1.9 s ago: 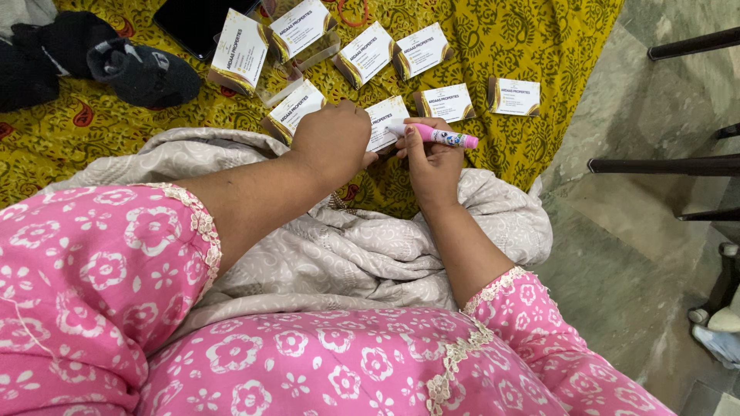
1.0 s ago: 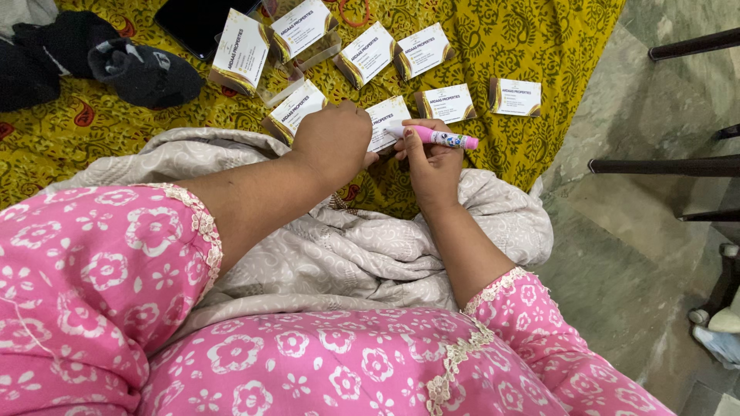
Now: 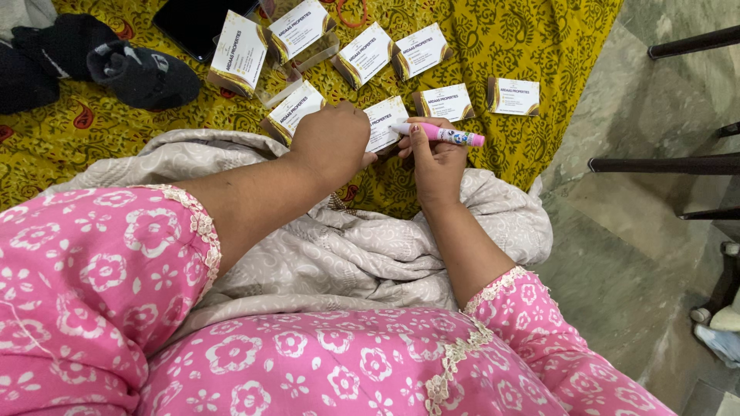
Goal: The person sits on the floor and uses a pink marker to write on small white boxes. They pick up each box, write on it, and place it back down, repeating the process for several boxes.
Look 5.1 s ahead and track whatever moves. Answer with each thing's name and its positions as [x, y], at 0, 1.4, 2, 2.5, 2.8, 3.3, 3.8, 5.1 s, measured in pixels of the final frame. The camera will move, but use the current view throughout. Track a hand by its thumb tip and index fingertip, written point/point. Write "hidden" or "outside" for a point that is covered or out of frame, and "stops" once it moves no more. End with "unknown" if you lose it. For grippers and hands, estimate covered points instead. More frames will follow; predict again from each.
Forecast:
pink marker pen: [439, 134] [482, 134] [477, 136] [384, 155] [374, 178] [382, 194] stops
white and gold business card: [383, 124] [301, 5] [310, 24] [356, 131] [378, 123] [367, 114] [372, 122] [383, 125]
white and gold business card: [513, 97] [513, 97] [513, 97] [513, 97] [513, 97] [513, 97] [508, 101] [448, 109]
left hand: [371, 162]/[353, 131] [304, 47]/[269, 18] [311, 74]/[269, 30] [349, 166]/[331, 116] [365, 153]/[361, 100] [355, 147]/[352, 91] [359, 151]/[356, 93] [364, 158]/[361, 102]
right hand: [415, 127]/[411, 123] [467, 120]/[462, 104] [457, 120]/[457, 103] [404, 157]/[398, 137] [396, 181]/[399, 178] [522, 125]/[519, 123] [518, 116]/[520, 116] [464, 124]/[460, 132]

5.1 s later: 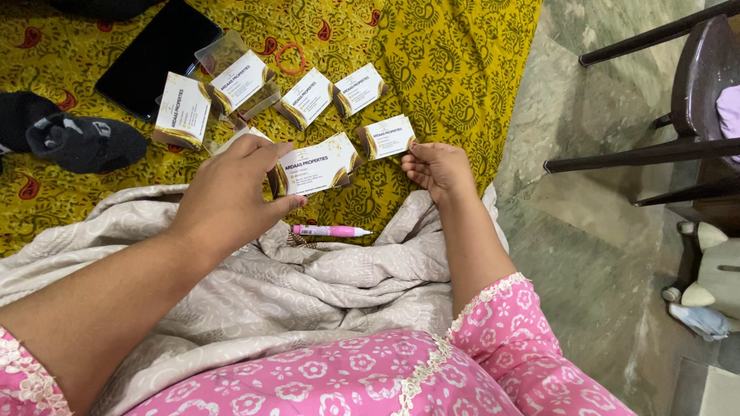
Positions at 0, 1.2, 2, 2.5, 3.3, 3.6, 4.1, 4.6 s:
white and gold business card: [316, 166] [306, 176] [306, 183] [305, 184] [305, 184] [304, 183] [301, 173] [308, 161]
white and gold business card: [387, 136] [367, 94] [365, 87] [390, 112] [390, 112] hidden hidden hidden
white and gold business card: [306, 98] [306, 98] [306, 98] [306, 98] [349, 81] [389, 104] [368, 111] [366, 117]
left hand: [300, 203]/[288, 146] [303, 211]/[292, 162] [304, 219]/[297, 170] [305, 218]/[298, 167] [303, 220]/[293, 176] [303, 220]/[293, 172] [300, 207]/[287, 162] [304, 199]/[283, 152]
right hand: [414, 142]/[412, 150] [398, 94]/[396, 99] [393, 89]/[392, 94] [430, 94]/[445, 91] [378, 96]/[349, 60] [415, 114]/[388, 84] [381, 111]/[378, 84] [358, 159]/[355, 165]

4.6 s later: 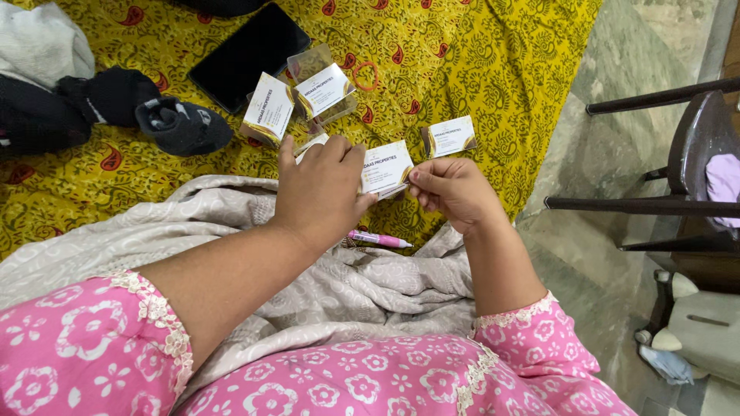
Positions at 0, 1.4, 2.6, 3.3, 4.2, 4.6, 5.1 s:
white and gold business card: [383, 169] [408, 107] stops
white and gold business card: [311, 147] [339, 163] [457, 139] [468, 126] hidden hidden hidden
white and gold business card: [324, 90] [324, 90] [324, 90] [325, 86] [454, 139] stops
left hand: [368, 203]/[358, 157] [306, 178]/[303, 169] [347, 201]/[331, 189] [345, 220]/[333, 200] [346, 216]/[354, 171] [339, 237]/[338, 209] [329, 233]/[307, 174]
right hand: [415, 174]/[411, 179] [359, 161]/[363, 153] [487, 134]/[488, 135] [362, 75]/[366, 84] [478, 141]/[480, 147] [466, 104]/[474, 101] [320, 91]/[314, 84]

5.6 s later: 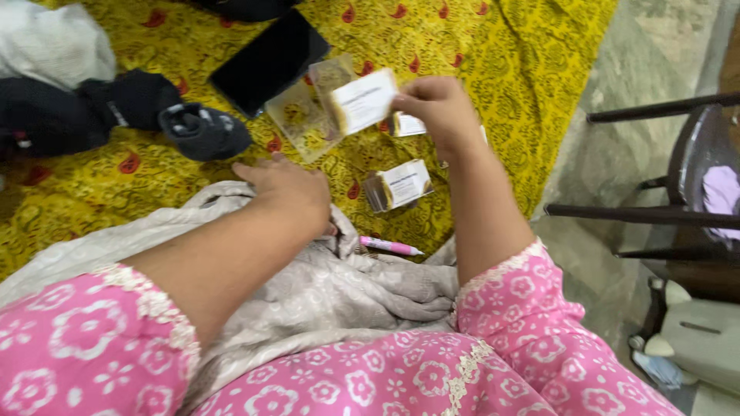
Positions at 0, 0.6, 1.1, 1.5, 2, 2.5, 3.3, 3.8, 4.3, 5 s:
white and gold business card: [409, 122] [409, 122] [409, 122] [402, 111] [453, 134] [450, 138] [414, 96] [388, 34] [384, 47] [336, 46]
white and gold business card: [364, 101] [449, 140] [447, 142] [447, 142] hidden hidden hidden hidden hidden hidden
left hand: [329, 234]/[305, 177] [320, 211]/[316, 163] [316, 194]/[326, 161] [323, 201]/[331, 170] [321, 198]/[334, 163] [321, 202]/[332, 169] [330, 199]/[331, 174] [334, 204]/[335, 175] [336, 202]/[336, 175] [347, 200]/[346, 170]
right hand: [393, 102]/[394, 101] [467, 145]/[468, 148] [481, 128]/[491, 115] [417, 132]/[396, 100] [466, 151]/[452, 123] [461, 167]/[442, 125] [426, 128]/[428, 84] [386, 58]/[410, 39] [383, 70]/[407, 60] [356, 73]/[385, 64]

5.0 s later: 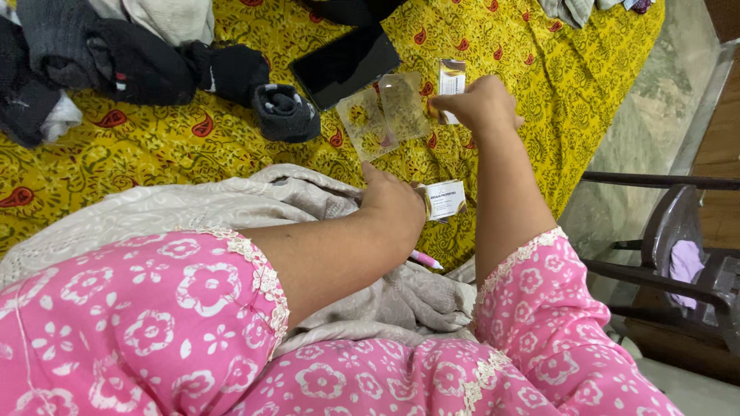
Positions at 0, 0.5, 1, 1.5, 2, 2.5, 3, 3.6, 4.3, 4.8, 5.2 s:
pink marker pen: [425, 260] [425, 260] [425, 260] [425, 260] [408, 251] [496, 240] [483, 226] [471, 229] [467, 228] [462, 237] [464, 237]
white and gold business card: [452, 88] [414, 98] [408, 100] [399, 129] stops
left hand: [396, 223]/[399, 194] [395, 225]/[398, 198] [392, 232]/[398, 199] [389, 235]/[395, 204] [381, 207]/[376, 190] [399, 233]/[391, 191] [408, 233]/[397, 191] [403, 228]/[395, 191] stops
right hand: [431, 108]/[457, 107] [402, 123]/[435, 107] [394, 122]/[433, 102] [437, 107]/[458, 111] [410, 256]/[416, 249] [469, 232]/[476, 229] [450, 213]/[461, 204] [438, 216]/[445, 208] [434, 215]/[441, 207] [430, 215]/[441, 214] [431, 215]/[441, 214]

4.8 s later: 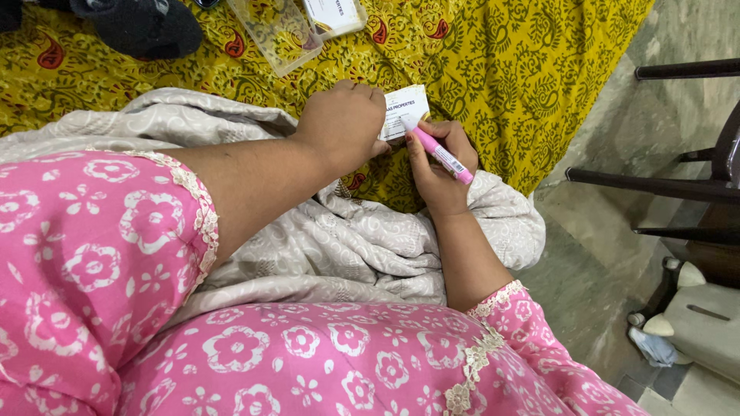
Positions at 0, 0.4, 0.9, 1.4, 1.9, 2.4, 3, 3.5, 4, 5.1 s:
pink marker pen: [438, 151] [439, 152] [425, 165] [429, 163] [442, 155] [444, 153] [449, 153] [443, 155] [443, 156] [451, 154]

